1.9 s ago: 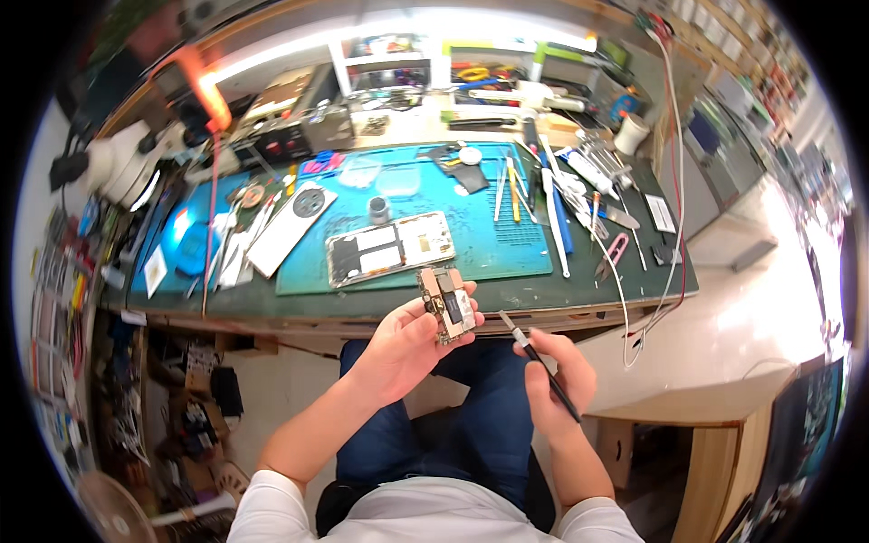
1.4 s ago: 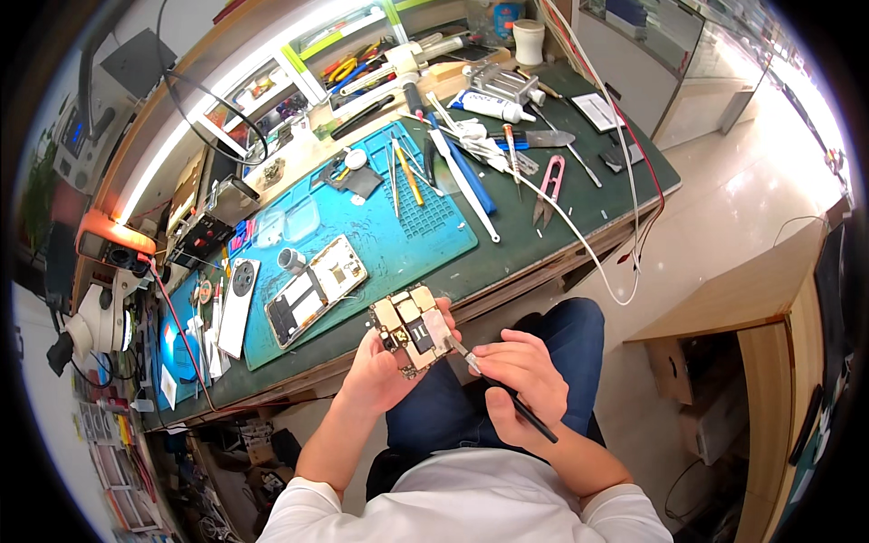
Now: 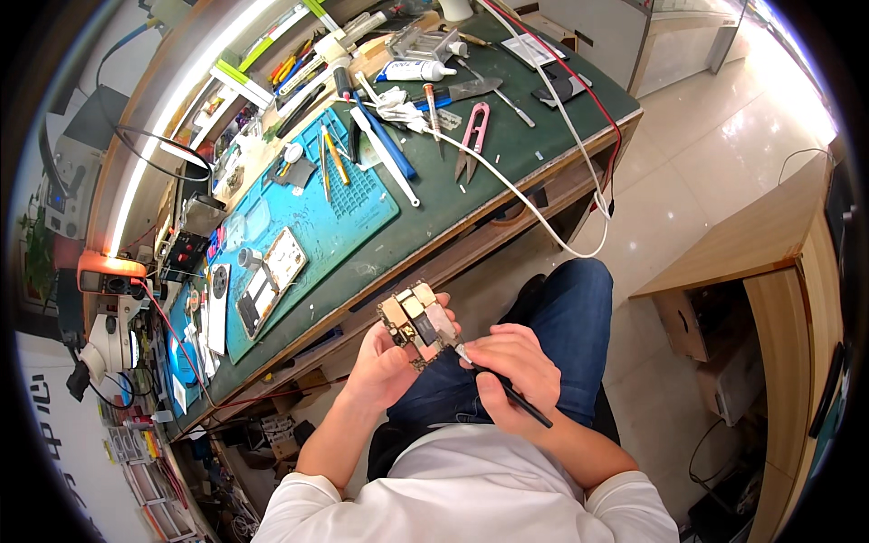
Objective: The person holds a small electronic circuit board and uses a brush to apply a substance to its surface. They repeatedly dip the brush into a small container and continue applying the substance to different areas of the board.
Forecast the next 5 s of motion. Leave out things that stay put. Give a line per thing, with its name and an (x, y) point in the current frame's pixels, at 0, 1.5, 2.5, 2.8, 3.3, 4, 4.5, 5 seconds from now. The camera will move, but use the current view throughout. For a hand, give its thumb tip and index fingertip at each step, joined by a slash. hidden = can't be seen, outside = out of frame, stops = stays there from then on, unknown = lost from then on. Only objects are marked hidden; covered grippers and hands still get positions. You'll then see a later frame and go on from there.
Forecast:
phone circuit board: (417, 324) (417, 349) (424, 355) (428, 359) (425, 361) (419, 356) (414, 358) (435, 359)
black-handled scraper knife: (496, 379) (494, 383) (491, 387) (489, 387) (489, 390) (523, 336) (541, 226) (592, 256)
left hand: (397, 355)/(435, 296) (398, 371)/(429, 328) (406, 381)/(434, 332) (409, 384)/(437, 335) (406, 385)/(437, 342) (402, 377)/(433, 340) (391, 380)/(426, 341) (416, 371)/(447, 346)
right hand: (477, 372)/(474, 353) (461, 374)/(458, 357) (477, 385)/(470, 370) (472, 381)/(468, 365) (472, 386)/(466, 370) (502, 336)/(508, 324) (546, 259)/(540, 248) (598, 280)/(592, 275)

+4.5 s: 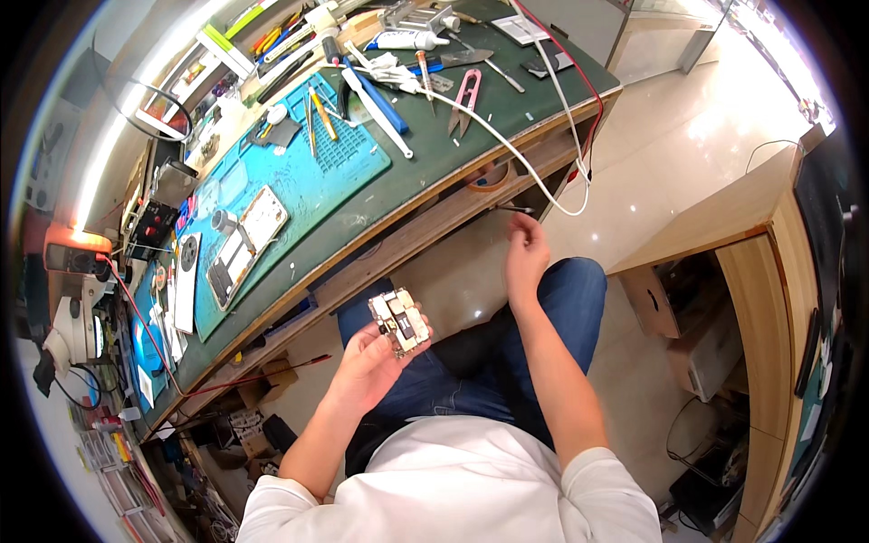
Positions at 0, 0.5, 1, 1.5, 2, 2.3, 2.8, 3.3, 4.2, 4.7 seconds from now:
phone circuit board: (399, 322) (418, 327) (458, 322) (494, 311) (470, 330) (438, 349) (432, 355) (439, 359) stops
black-handled scraper knife: (511, 208) (559, 240) (559, 240) (558, 260) (570, 341) (511, 404) (496, 405) (498, 398) (503, 411) (503, 413)
left hand: (379, 343)/(409, 307) (401, 337)/(429, 316) (453, 321)/(461, 318) (487, 317)/(483, 303) (449, 352)/(487, 309) (412, 379)/(460, 322) (410, 389)/(451, 324) (419, 394)/(454, 325) (415, 388)/(458, 327) (412, 385)/(463, 329)
right hand: (523, 230)/(517, 220) (569, 259)/(562, 255) (567, 260)/(568, 257) (563, 257)/(564, 255) (567, 338)/(570, 322) (507, 406)/(509, 390) (494, 408)/(494, 396) (496, 403)/(499, 390) (504, 417)/(504, 404) (505, 420)/(502, 408)

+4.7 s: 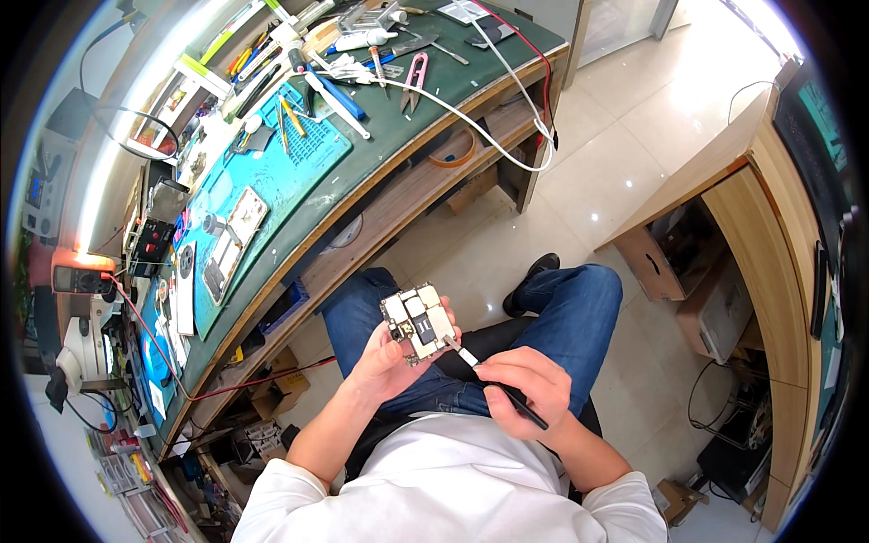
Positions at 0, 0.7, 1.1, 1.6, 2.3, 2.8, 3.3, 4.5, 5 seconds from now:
phone circuit board: (418, 323) (428, 331) (416, 322) (400, 323) (403, 307) (392, 314) (403, 322) (265, 324) (253, 368)
black-handled scraper knife: (496, 381) (490, 369) (569, 231) (573, 152) (505, 353) (482, 364) (493, 345) hidden hidden
white cleaning wipe: (348, 68) (348, 68) (348, 68) (348, 68) (348, 68) (348, 68) (348, 68) (285, 154) (278, 186)
small translucent plastic bottle: hidden hidden hidden hidden hidden hidden hidden (197, 137) (224, 121)
left hand: (388, 350)/(442, 297) (404, 359)/(448, 305) (393, 349)/(435, 298) (380, 344)/(415, 300) (380, 334)/(424, 280) (372, 345)/(415, 285) (381, 349)/(425, 296) (252, 350)/(286, 292) (246, 388)/(264, 343)
right hand: (492, 384)/(486, 369) (483, 373)/(483, 354) (565, 232)/(568, 219) (567, 145)/(567, 134) (498, 352)/(494, 337) (476, 363)/(469, 349) (487, 345)/(485, 330) (298, 130)/(314, 128) (230, 132)/(233, 101)

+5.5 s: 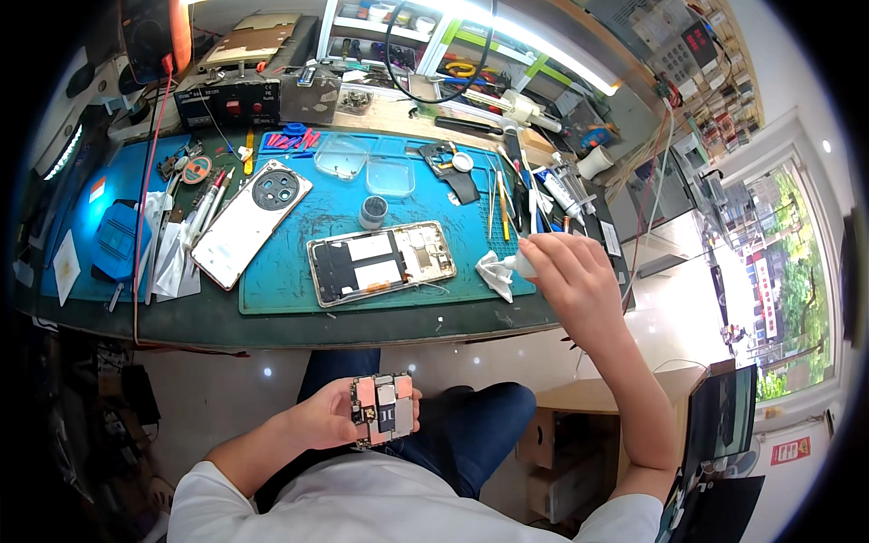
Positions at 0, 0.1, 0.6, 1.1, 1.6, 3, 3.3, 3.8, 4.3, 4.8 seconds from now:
phone circuit board: (383, 409) (387, 414) (378, 414) (373, 410) (369, 403) (388, 364) (403, 362) stops
white cleaning wipe: (496, 274) (496, 274) (496, 274) (496, 274) (496, 274) (506, 261) (436, 351) (429, 360) (427, 362) (432, 369)
small translucent plastic bottle: (532, 262) (529, 266) (526, 268) (531, 262) (530, 251) (464, 193) stops
left hand: (352, 436)/(410, 390) (355, 442)/(415, 395) (345, 442)/(406, 396) (342, 438)/(404, 391) (339, 431)/(397, 386) (361, 382)/(415, 346) (377, 371)/(421, 345) (381, 382)/(415, 342) (375, 375)/(413, 341) (379, 379)/(419, 347)
right hand: (543, 273)/(534, 242) (540, 273)/(529, 247) (539, 274)/(526, 249) (540, 276)/(530, 247) (530, 268)/(534, 232) (516, 276)/(509, 260) (463, 373)/(453, 345) (444, 392)/(437, 364) (445, 393)/(436, 365) (446, 400)/(438, 374)

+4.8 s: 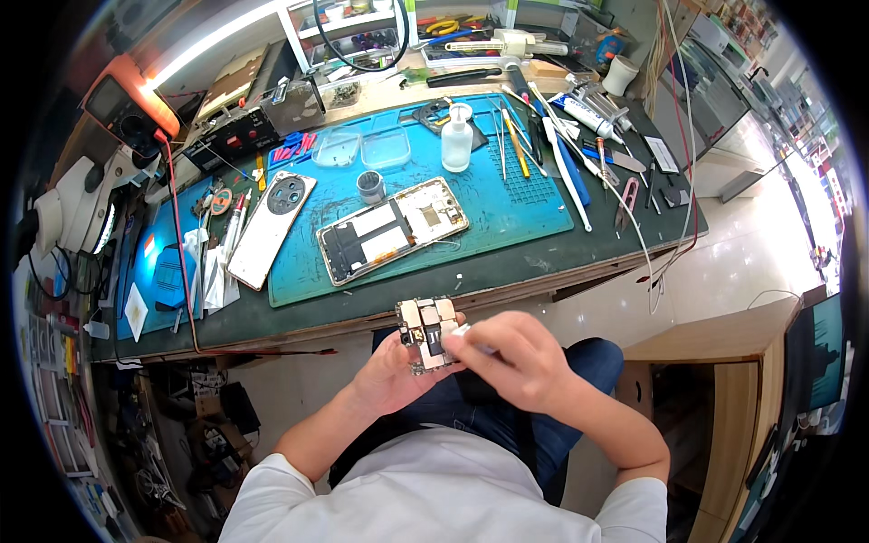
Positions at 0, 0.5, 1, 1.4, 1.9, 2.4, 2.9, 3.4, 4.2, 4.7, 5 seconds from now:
phone circuit board: (429, 334) (431, 335) (431, 335) (432, 334) (434, 333) (434, 334) (434, 335) (433, 337) (431, 341) (343, 334) (260, 199)
white cleaning wipe: (460, 331) (462, 330) (461, 335) (459, 335) (460, 332) (467, 324) (463, 328) (460, 337) (462, 338) (611, 209) (608, 200)
right hand: (481, 364)/(456, 336) (481, 368)/(461, 335) (483, 364)/(465, 333) (479, 365)/(458, 337) (481, 361)/(461, 337) (483, 355)/(466, 330) (483, 356)/(466, 332) (481, 365)/(463, 341) (482, 365)/(460, 347) (630, 218)/(627, 203) (540, 168)/(549, 129)

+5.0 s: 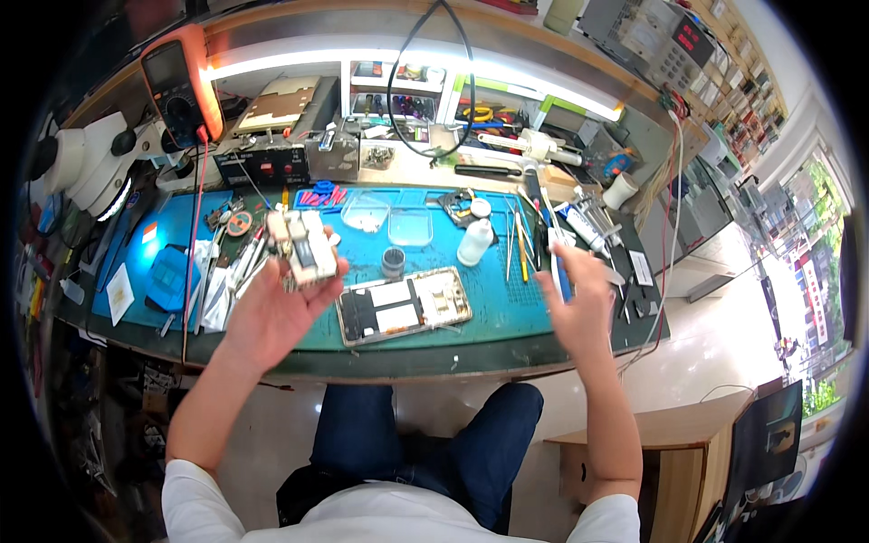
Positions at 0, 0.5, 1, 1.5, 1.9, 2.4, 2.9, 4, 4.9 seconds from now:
phone circuit board: (301, 246) (313, 184) (314, 187) (315, 193) (327, 215) (333, 224) (325, 210) (350, 243) (347, 242)
white cleaning wipe: (592, 312) (590, 300) (589, 290) stops
small translucent plastic bottle: (475, 240) (436, 149) (426, 153) stops
gold-handled applicator tool: (521, 248) (521, 248) (521, 248) (527, 225) (464, 227) (421, 305) (469, 215) (436, 250) (440, 239)
left hand: (267, 254)/(322, 235) (286, 179)/(330, 174) (290, 189)/(330, 179) (290, 190)/(328, 182) (296, 212)/(349, 210) (301, 227)/(356, 216) (299, 207)/(340, 204) (335, 228)/(365, 241) (334, 230)/(363, 239)
right hand: (542, 278)/(558, 245) (428, 165)/(445, 136) (537, 208)/(542, 208) (533, 237)/(532, 222) (467, 244)/(449, 219) (402, 302)/(397, 263) (444, 222)/(444, 222) (404, 252)/(416, 250) (418, 236)/(417, 249)

